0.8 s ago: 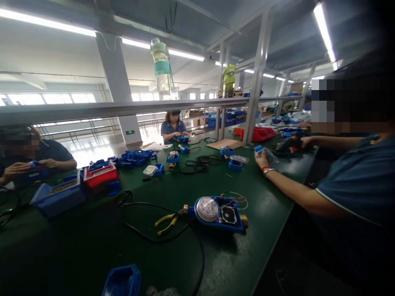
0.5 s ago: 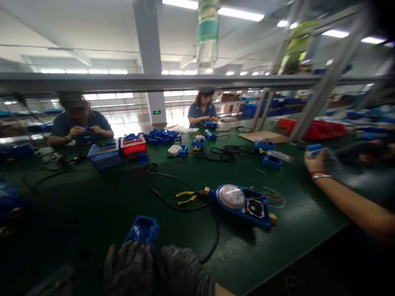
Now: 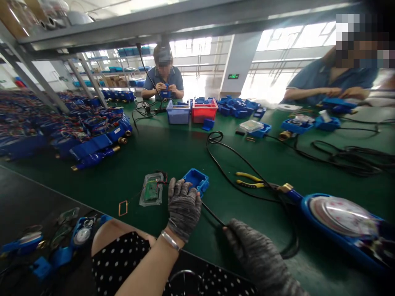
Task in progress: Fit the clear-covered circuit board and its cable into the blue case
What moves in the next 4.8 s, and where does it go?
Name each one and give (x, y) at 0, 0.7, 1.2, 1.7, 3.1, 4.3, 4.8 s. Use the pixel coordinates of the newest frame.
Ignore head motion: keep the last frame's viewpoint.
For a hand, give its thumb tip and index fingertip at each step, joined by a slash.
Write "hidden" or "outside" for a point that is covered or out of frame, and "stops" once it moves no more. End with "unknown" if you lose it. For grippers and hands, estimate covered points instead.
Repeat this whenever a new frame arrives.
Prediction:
clear-covered circuit board: (152, 189) (162, 189) (160, 189) (169, 169) (160, 164) (157, 166) (156, 177)
small open blue case: (195, 182) (195, 182) (189, 180) (170, 202) stops
long black cable: (250, 243) (246, 238) (248, 266) stops
left hand: (197, 194)/(195, 191) (161, 185)/(157, 175) (160, 194)/(153, 197) (161, 175)/(160, 171) (152, 166)/(153, 165) (171, 186)/(170, 178) (142, 183)/(144, 187)
right hand: (235, 239)/(227, 231) (236, 235)/(234, 223) (177, 189)/(179, 183) (178, 175)/(178, 179) (171, 172)/(170, 173) (172, 175)/(166, 171) (168, 177)/(169, 172)

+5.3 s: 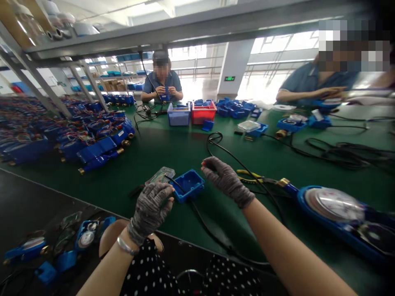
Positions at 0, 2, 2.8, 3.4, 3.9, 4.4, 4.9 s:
clear-covered circuit board: (160, 178) hidden (176, 177) (172, 182) (168, 186) (171, 184) (172, 182)
small open blue case: (188, 185) hidden (193, 192) (198, 191) (193, 190) (192, 190) (192, 185)
long black cable: (241, 257) hidden (333, 250) (329, 270) (288, 265) (276, 260) (244, 241)

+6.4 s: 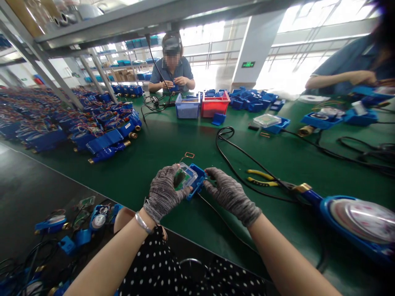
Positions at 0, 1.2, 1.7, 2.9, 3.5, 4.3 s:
clear-covered circuit board: (184, 177) (181, 175) (178, 170) (174, 170) stops
small open blue case: (194, 181) (187, 193) (188, 184) stops
long black cable: (247, 245) (247, 245) (247, 245) (265, 254) (246, 241) (246, 247)
right hand: (205, 182)/(205, 174) (191, 186)/(191, 173) (198, 171)/(195, 170) (271, 255)/(264, 252) (261, 250)/(247, 238) (254, 258)/(248, 255)

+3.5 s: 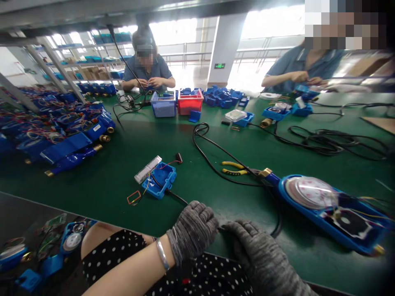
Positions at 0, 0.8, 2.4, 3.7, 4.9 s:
long black cable: (221, 229) (221, 236) (294, 228) (235, 235) (197, 227)
left hand: (217, 230)/(216, 225) (213, 238)/(210, 229) unknown
right hand: (235, 234)/(223, 226) (228, 245)/(223, 243) (243, 253)/(237, 245) (246, 238)/(247, 245) (204, 230)/(203, 230)

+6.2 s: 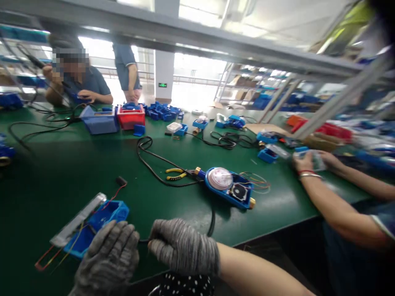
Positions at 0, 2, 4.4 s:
long black cable: (147, 242) (125, 270) (127, 252)
left hand: (131, 245)/(137, 234) (147, 281)/(155, 271) (153, 285)/(161, 272)
right hand: (153, 245)/(153, 245) (117, 278)/(127, 292) (124, 255)/(130, 272)

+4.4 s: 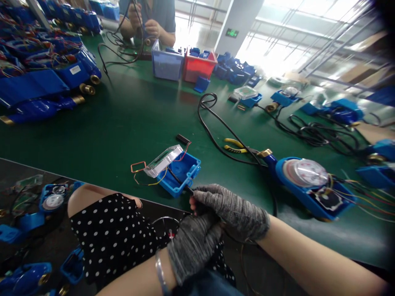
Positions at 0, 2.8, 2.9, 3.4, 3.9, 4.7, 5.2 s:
clear-covered circuit board: (164, 160) (164, 160) (164, 160) (164, 160) (164, 160) (193, 163) (187, 171)
small open blue case: (179, 173) (179, 173) (179, 173) (179, 173) (179, 173) (218, 180) (220, 184)
long black cable: (193, 192) (205, 211) (205, 211) (204, 212) (205, 208) (221, 195) (223, 192)
left hand: (219, 229)/(227, 223) (230, 240)/(238, 239) stops
right hand: (194, 193)/(192, 207) (211, 215)/(203, 230) (210, 216)/(202, 229) unknown

